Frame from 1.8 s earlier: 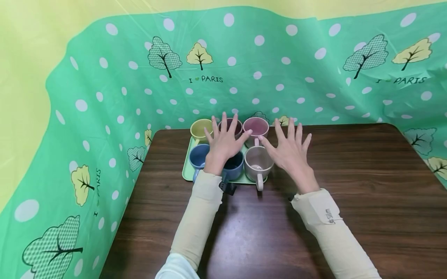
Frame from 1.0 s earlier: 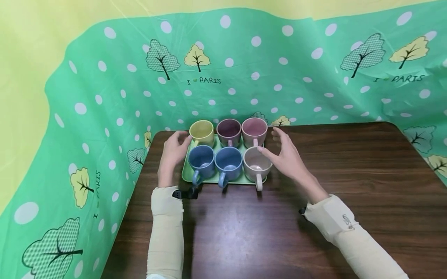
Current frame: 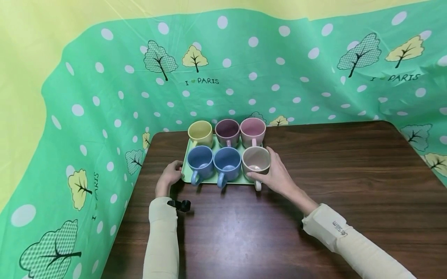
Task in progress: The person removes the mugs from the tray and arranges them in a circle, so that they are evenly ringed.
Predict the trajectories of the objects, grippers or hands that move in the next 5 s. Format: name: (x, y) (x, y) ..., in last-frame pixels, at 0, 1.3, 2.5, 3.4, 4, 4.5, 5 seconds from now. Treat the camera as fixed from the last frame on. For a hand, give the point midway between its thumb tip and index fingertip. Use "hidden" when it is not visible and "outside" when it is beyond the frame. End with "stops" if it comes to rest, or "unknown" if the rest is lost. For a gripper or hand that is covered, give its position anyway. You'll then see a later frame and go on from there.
beige mug: (256, 164) (285, 146) (309, 140) (317, 140) (326, 140) (330, 141) (331, 142)
right hand: (265, 160) (294, 141) (321, 132) (330, 132) (339, 132) (342, 132) (343, 133)

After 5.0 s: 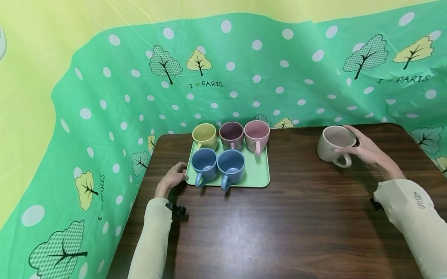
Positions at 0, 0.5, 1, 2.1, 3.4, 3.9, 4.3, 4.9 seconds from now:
pink mug: (256, 135) (256, 135) (256, 135) (256, 135) (259, 134) (272, 136) (286, 144) (309, 152)
right hand: (349, 136) (353, 131) (331, 118) (274, 130) (266, 131) (280, 131) (293, 137) (319, 147)

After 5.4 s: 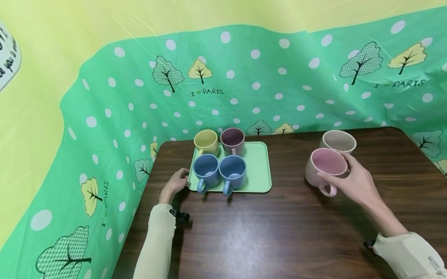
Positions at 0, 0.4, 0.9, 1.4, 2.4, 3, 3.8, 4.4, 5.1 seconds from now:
pink mug: (326, 167) (336, 169) (343, 169) (347, 171) stops
right hand: (338, 163) (348, 166) (355, 167) (361, 166) (366, 165) (367, 164) (367, 161) (344, 145) (290, 150)

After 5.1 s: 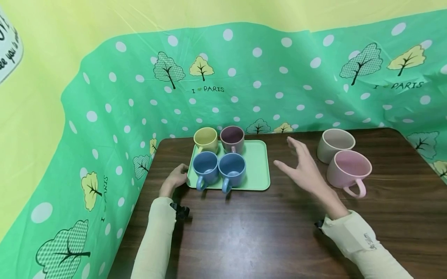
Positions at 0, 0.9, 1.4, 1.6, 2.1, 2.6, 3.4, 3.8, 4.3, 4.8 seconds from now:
blue mug: (232, 170) (232, 170) (231, 169) (231, 169) (234, 170) (250, 171) (276, 178) (291, 182) (308, 185) (324, 190)
right hand: (290, 149) (246, 162) (240, 164) (239, 164) (241, 166) (257, 168) (283, 174) (299, 179) (315, 183) (332, 185)

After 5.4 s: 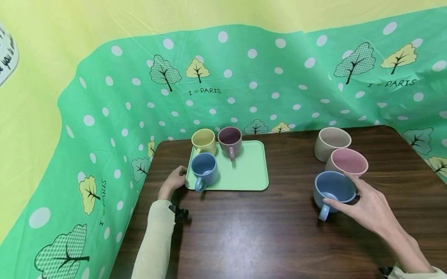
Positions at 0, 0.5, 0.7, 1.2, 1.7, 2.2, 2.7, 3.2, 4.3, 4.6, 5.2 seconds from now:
blue mug: (334, 191) (337, 193) (337, 193) (336, 193) (339, 192) (343, 192) (346, 193) stops
right hand: (344, 185) (346, 186) (345, 186) (345, 186) (349, 186) (354, 188) (360, 188) (363, 189) (354, 173) (328, 168) (274, 158)

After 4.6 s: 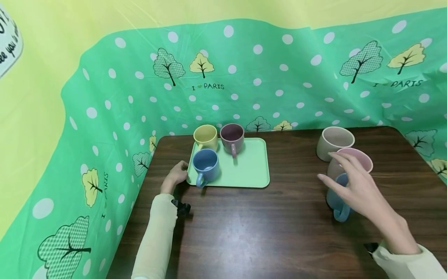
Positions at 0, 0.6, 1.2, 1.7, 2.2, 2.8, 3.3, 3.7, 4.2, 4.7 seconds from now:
blue mug: (206, 165) (206, 165) (206, 165) (206, 165) (206, 164) (205, 164) (207, 165) (214, 163) (230, 163) (249, 165)
right hand: (332, 167) (277, 156) (239, 157) (225, 160) (216, 161) (212, 160) (213, 162) (219, 161) (236, 160) (255, 162)

